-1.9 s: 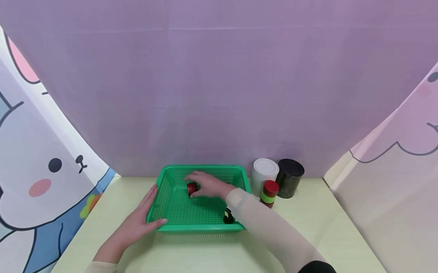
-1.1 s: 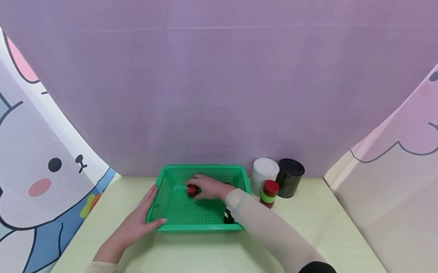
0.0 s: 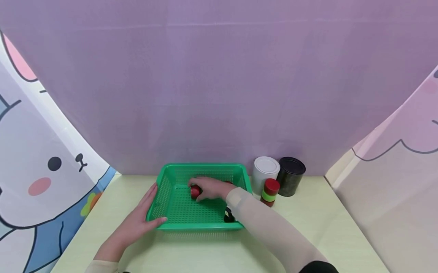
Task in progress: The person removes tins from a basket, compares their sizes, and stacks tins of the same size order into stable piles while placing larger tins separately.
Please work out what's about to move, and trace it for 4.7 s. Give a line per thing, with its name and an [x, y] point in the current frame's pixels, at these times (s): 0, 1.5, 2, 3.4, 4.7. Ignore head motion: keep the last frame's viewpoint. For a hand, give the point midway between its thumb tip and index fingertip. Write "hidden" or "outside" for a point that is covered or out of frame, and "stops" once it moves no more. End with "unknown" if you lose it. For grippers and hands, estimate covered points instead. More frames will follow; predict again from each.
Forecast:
small red tin: [196, 193] [202, 178] [215, 176] [259, 175] [275, 179]
right hand: [190, 195] [196, 180] [210, 177] [256, 175] [272, 180]

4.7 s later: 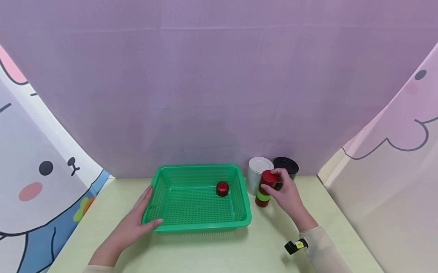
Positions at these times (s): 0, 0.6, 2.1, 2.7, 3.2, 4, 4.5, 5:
right hand: [266, 180] [266, 180] [266, 182] [266, 180] [267, 179] [226, 183] [217, 183] [216, 186]

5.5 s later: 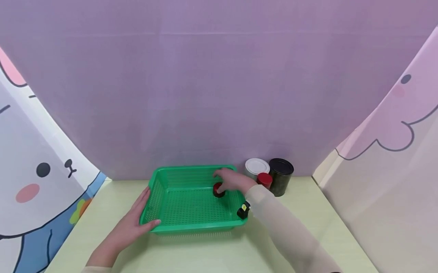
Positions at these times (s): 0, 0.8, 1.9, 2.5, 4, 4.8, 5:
small red tin: [219, 190] [217, 191] [213, 192] [212, 182] [223, 182] [228, 183] [231, 181]
right hand: [213, 184] [215, 192] [210, 193] [208, 184] [217, 184] [224, 185] [228, 184]

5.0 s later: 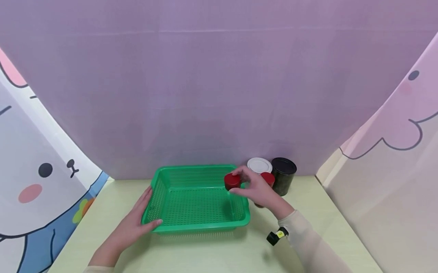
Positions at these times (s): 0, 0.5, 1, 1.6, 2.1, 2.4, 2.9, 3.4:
small red tin: [233, 181] [246, 175] [257, 171] [267, 171] stops
right hand: [230, 184] [243, 178] [255, 174] [265, 173] stops

